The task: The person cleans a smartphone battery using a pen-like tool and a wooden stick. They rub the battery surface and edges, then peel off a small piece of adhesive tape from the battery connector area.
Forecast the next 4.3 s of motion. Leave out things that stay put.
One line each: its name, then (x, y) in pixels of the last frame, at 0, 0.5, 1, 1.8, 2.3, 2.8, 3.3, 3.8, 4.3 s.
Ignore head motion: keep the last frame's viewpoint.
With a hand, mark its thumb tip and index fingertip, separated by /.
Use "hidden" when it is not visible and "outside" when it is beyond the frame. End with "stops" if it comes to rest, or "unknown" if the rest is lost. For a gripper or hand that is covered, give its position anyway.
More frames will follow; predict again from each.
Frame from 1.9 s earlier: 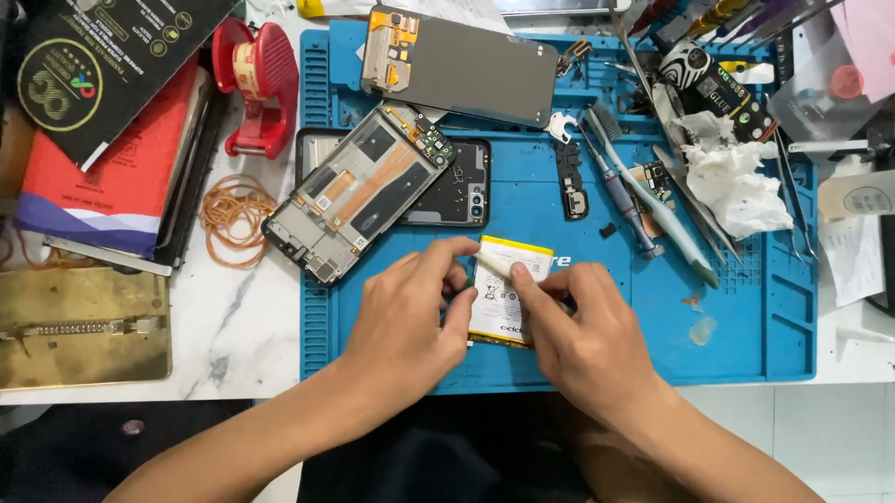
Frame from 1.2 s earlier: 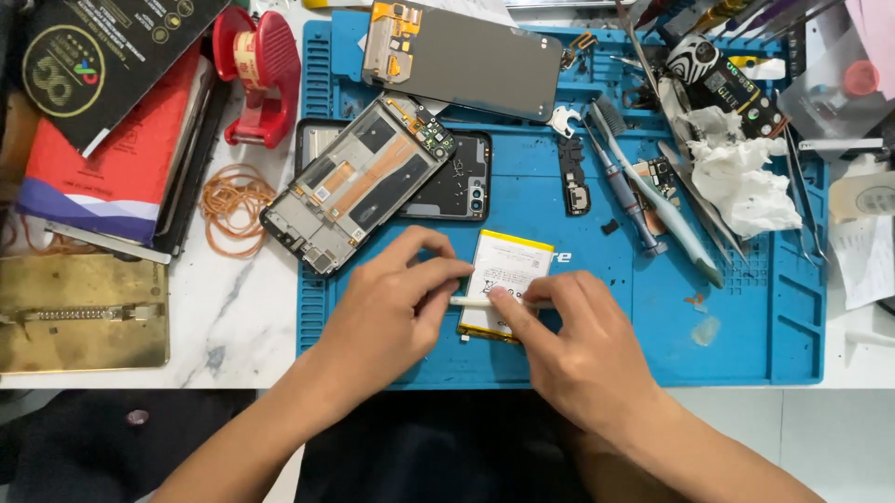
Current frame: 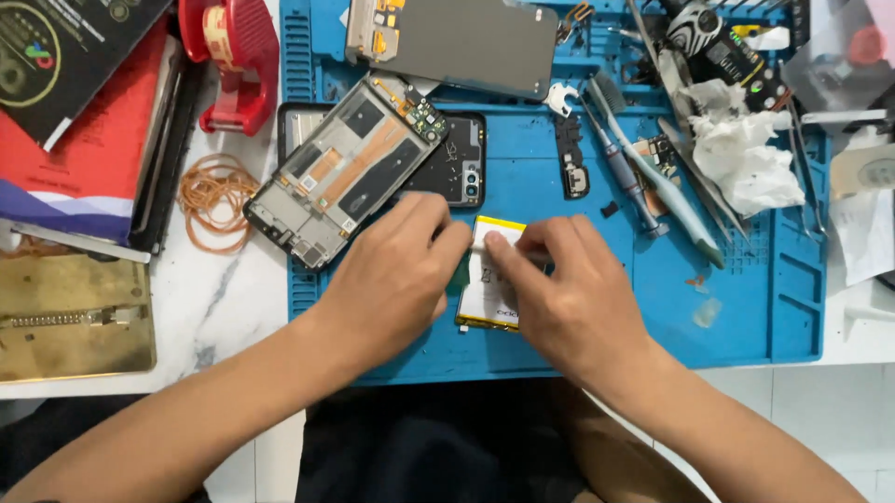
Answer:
white phone battery with yellow edges: (491, 277) (499, 276) (510, 278) (508, 278) (508, 278) (507, 279) (508, 278) stops
cream pen-like craft knife: (531, 257) (539, 266) (534, 267) (542, 268) (546, 269) (548, 269) (545, 262) (534, 280) (530, 309)
left hand: (414, 263)/(439, 260) (436, 253)/(459, 256) (493, 301)/(482, 293) (483, 276)/(485, 249) (479, 273)/(493, 251) (457, 276)/(506, 251) (467, 266)/(508, 243) (452, 286)/(494, 267) (462, 325)/(480, 299)
right hand: (513, 251)/(495, 233) (517, 280)/(501, 245) (543, 285)/(531, 249) (544, 297)/(534, 256) (543, 296)/(535, 256) (546, 296)/(530, 255) (567, 273)/(542, 246) (558, 289)/(540, 267) (544, 321)/(524, 299)

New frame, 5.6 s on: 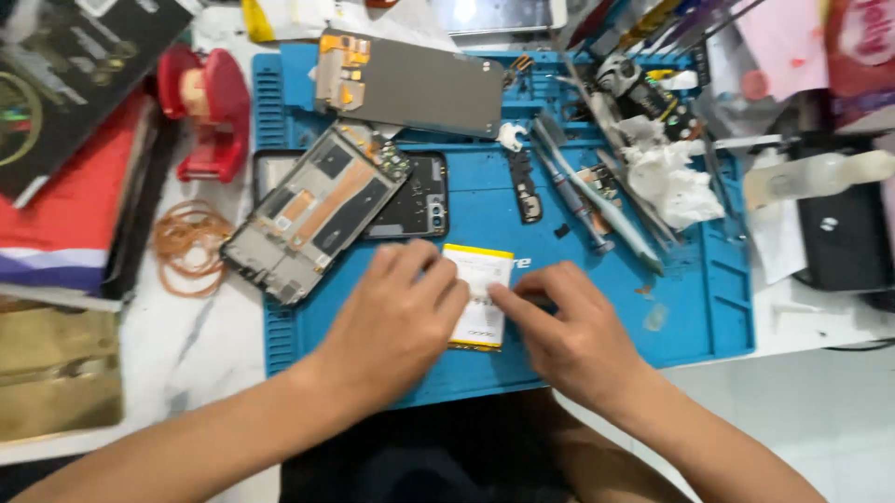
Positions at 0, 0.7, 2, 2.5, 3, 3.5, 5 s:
white phone battery with yellow edges: (478, 298) (497, 306) (438, 258) (447, 247) (452, 268) (447, 290) (444, 292)
cream pen-like craft knife: (517, 298) (553, 246) hidden hidden (562, 251) (621, 196) (587, 191)
strip of yellow adhesive tape: (475, 347) (492, 351) (466, 208) (480, 211) (463, 219) (466, 260) (466, 261)
left hand: (456, 298)/(449, 298) (494, 336)/(508, 247) (448, 266)/(424, 262) (453, 251)/(466, 207) (463, 281)/(455, 237) (463, 278)/(468, 237) (462, 278)/(471, 247)
right hand: (527, 303)/(493, 287) (567, 262)/(559, 242) (489, 231)/(492, 225) (540, 201)/(516, 221) (577, 284)/(567, 253) (557, 237)/(581, 215) (537, 227)/(556, 208)

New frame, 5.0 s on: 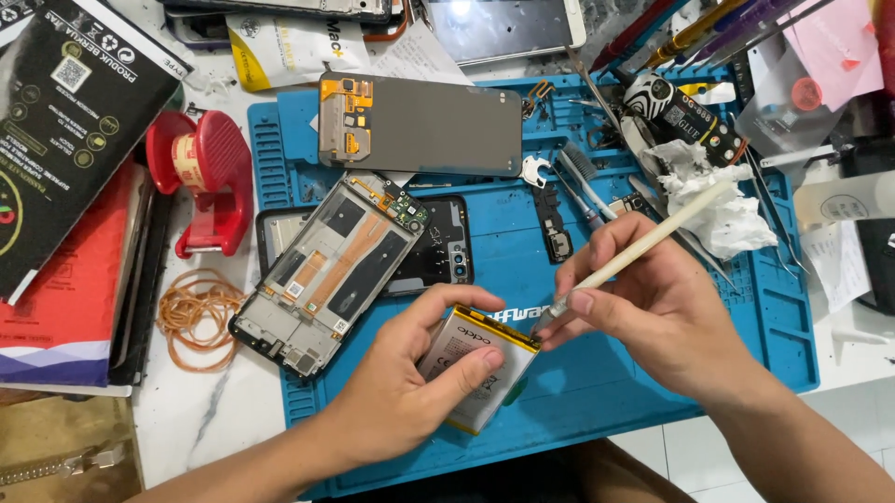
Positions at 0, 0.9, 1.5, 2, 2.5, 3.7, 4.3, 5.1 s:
white phone battery with yellow edges: (475, 369) (476, 370) (477, 370) (471, 378) (467, 378) (468, 386) (472, 381) (472, 392)
cream pen-like craft knife: (633, 253) (625, 259) (618, 261) (607, 267) (601, 269) (598, 276) (631, 304) (623, 305)
strip of yellow adhesive tape: (496, 327) (495, 326) (494, 328) (492, 329) (491, 330) (494, 343) (496, 343) (500, 354)
left hand: (495, 354)/(501, 312) (496, 356)/(502, 313) (496, 354)/(500, 317) (496, 358)/(499, 326) (494, 358)/(495, 324) (494, 370)/(501, 347) (499, 375)/(506, 347) (502, 385)/(511, 360)
right hand: (576, 294)/(597, 270) (568, 300)/(590, 276) (572, 303)/(586, 279) (571, 303)/(584, 279) (573, 308)/(583, 281) (570, 316)/(579, 289) (576, 329)/(602, 307) (576, 339)/(595, 312)

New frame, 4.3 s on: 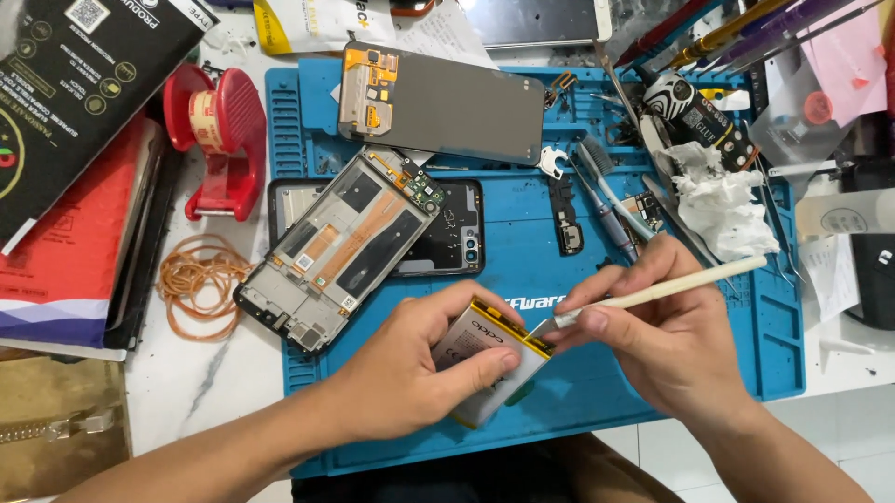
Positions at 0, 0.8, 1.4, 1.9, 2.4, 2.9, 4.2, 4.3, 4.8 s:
white phone battery with yellow edges: (485, 362) (485, 373) (481, 386) (471, 381) (476, 370) (477, 378) (476, 391) stops
cream pen-like craft knife: (650, 293) (642, 293) (619, 288) (600, 289) (621, 292) (626, 302) (599, 299) (605, 301) (576, 291)
strip of yellow adhesive tape: (512, 326) (515, 337) (515, 340) (504, 328) (504, 334) (507, 339) (512, 355) (513, 359) (516, 371)
left hand: (514, 357)/(520, 331) (517, 367)/(524, 345) (512, 368)/(524, 342) (497, 358)/(513, 328) (502, 361)/(513, 336) (503, 363)/(514, 339) (505, 383)/(521, 362) (507, 387)/(525, 368) (507, 394)/(522, 386)
right hand: (593, 316)/(620, 296) (593, 325)/(614, 299) (595, 317)/(606, 295) (588, 307)/(600, 288) (591, 310)/(608, 291) (586, 322)/(610, 304) (570, 321)/(591, 301) (568, 316)/(592, 300) (564, 301)/(576, 290)

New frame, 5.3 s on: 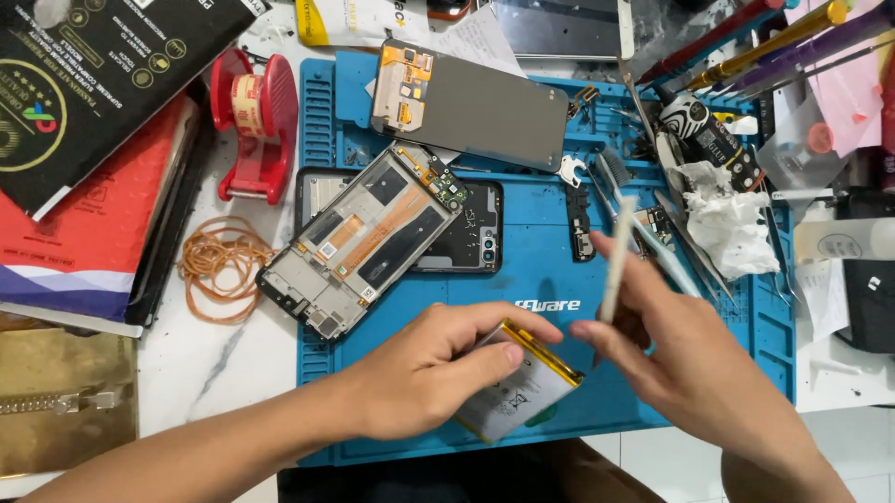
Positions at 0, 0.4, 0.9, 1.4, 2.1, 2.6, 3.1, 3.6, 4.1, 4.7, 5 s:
white phone battery with yellow edges: (512, 383) (519, 372) (520, 366) (512, 380) (512, 388) (513, 383) (504, 363) (516, 372) (542, 366) (531, 329) (531, 335)
cream pen-like craft knife: (613, 284) (590, 276) stops
strip of yellow adhesive tape: (541, 354) (545, 329) (535, 323) (536, 329) (533, 338) (539, 336) (540, 344) (540, 352) (562, 349) (572, 326) (572, 321)
left hand: (522, 348)/(559, 343) (523, 344)/(556, 311) (524, 342)/(556, 308) (526, 349)/(537, 321) (528, 362)/(529, 354) (531, 368)/(543, 344) (518, 367)/(528, 349) (521, 389)/(532, 367) (541, 357)/(555, 350) (525, 324)/(537, 300) (523, 317)/(537, 300)
right hand: (579, 334)/(582, 237) (567, 354)/(566, 302) (560, 343)/(567, 329) (534, 350)/(560, 352) (545, 362)/(543, 334) (545, 351)/(536, 330) (541, 344)/(538, 317) (551, 351)/(551, 349) (573, 347)/(565, 362) (599, 334)/(569, 329) (596, 329)/(569, 324)

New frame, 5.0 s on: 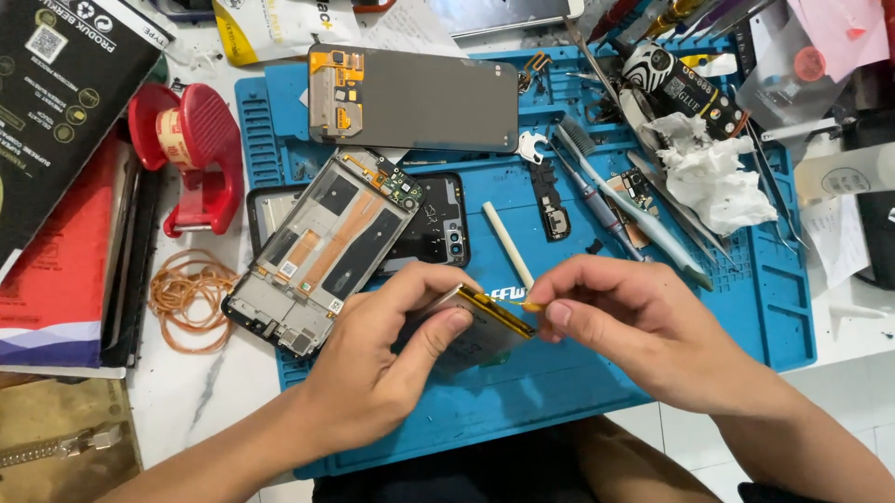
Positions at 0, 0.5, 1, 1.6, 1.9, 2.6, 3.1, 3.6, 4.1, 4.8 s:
white phone battery with yellow edges: (475, 330) (439, 374) (404, 400) (412, 397) (404, 377) (418, 394) (413, 393) (423, 395) (416, 379) (453, 380)
strip of yellow adhesive tape: (530, 306) (500, 305) (469, 350) (470, 331) (479, 276) (424, 305) (441, 324) (428, 312) (460, 307) (455, 319)
left hand: (462, 312)/(480, 291) (449, 310)/(466, 320) (462, 306)/(502, 371) (441, 318)/(466, 387) (392, 305)/(450, 358) (393, 357)/(482, 324) (471, 397)/(460, 372) (420, 369)/(474, 355) (481, 359)/(479, 347) (466, 392)/(470, 239)
right hand: (553, 311)/(529, 309) (532, 311)/(504, 312) (498, 302)/(479, 305) (492, 266)/(468, 260) (490, 308)/(472, 220) (434, 341)/(436, 324) (463, 327)/(464, 323) (455, 332)/(444, 313) (471, 318)/(478, 312) (482, 334)/(479, 302)

